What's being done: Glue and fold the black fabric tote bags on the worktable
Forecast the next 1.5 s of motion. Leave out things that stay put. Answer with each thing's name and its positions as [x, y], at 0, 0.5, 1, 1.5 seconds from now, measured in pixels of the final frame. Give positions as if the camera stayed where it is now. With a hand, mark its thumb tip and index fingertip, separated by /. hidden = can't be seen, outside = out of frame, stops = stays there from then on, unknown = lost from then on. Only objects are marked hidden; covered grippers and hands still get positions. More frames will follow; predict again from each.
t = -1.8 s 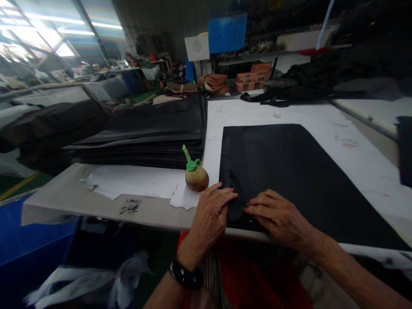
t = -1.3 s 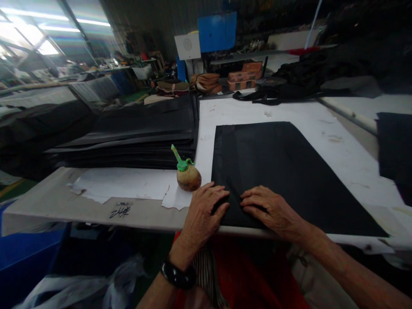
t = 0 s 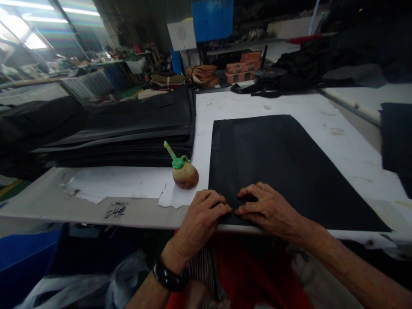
left hand: [223, 211]/[233, 210] [218, 225]/[234, 218] stops
right hand: [242, 213]/[236, 215] [248, 236]/[236, 214] [256, 237]/[247, 221] [255, 237]/[244, 215]

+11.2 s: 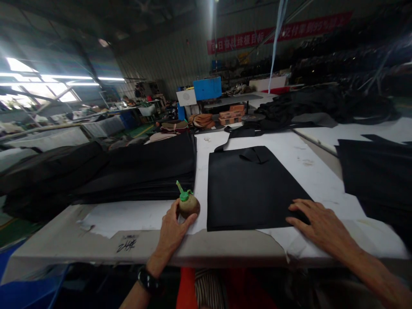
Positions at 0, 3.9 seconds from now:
left hand: [193, 213]/[181, 200] [228, 214]/[229, 198]

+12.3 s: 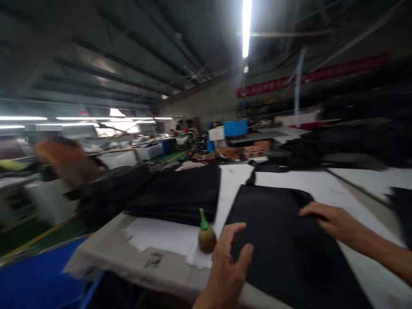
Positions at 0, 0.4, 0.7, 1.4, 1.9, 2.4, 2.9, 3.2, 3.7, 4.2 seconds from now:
black fabric tote bag panel with straps: [286, 240] [267, 229] [271, 227] [280, 234] [279, 228] [278, 224] stops
left hand: [253, 250]/[249, 230] [311, 237]/[293, 227] [325, 256]/[324, 245] [332, 265]/[355, 288] [306, 274]/[300, 248] [303, 259]/[296, 238] [305, 259]/[306, 248] [317, 270]/[320, 260] [326, 285]/[326, 267] [324, 286]/[326, 268]
right hand: [310, 217]/[299, 216] [325, 243]/[305, 238] [321, 245]/[309, 245] [335, 258]/[330, 238] [345, 273]/[337, 269] [346, 268]/[340, 264] [340, 266]/[336, 264] [338, 268]/[334, 265] [338, 267]/[334, 265] [376, 305]/[347, 299]

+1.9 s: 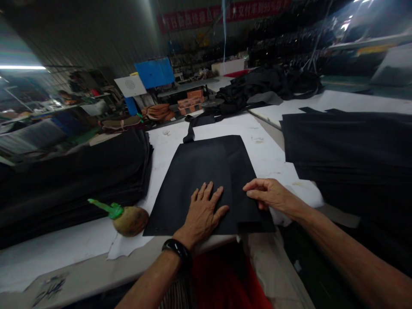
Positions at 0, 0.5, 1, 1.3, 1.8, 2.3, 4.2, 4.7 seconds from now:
black fabric tote bag panel with straps: [207, 179] [208, 174] [207, 174] [208, 174] [207, 174] [206, 173] [205, 173] [201, 165]
left hand: [226, 206]/[223, 188] [225, 195]/[220, 181] [225, 195]/[227, 185] [232, 199]/[235, 190] [238, 207]/[239, 193] [237, 207]/[239, 193] unknown
right hand: [247, 194]/[244, 192] [249, 187]/[247, 186] [246, 188]/[244, 187] [245, 190]/[243, 189] [245, 190]/[243, 189] [263, 204]/[248, 209] [203, 139]/[204, 138] [179, 137]/[181, 139]

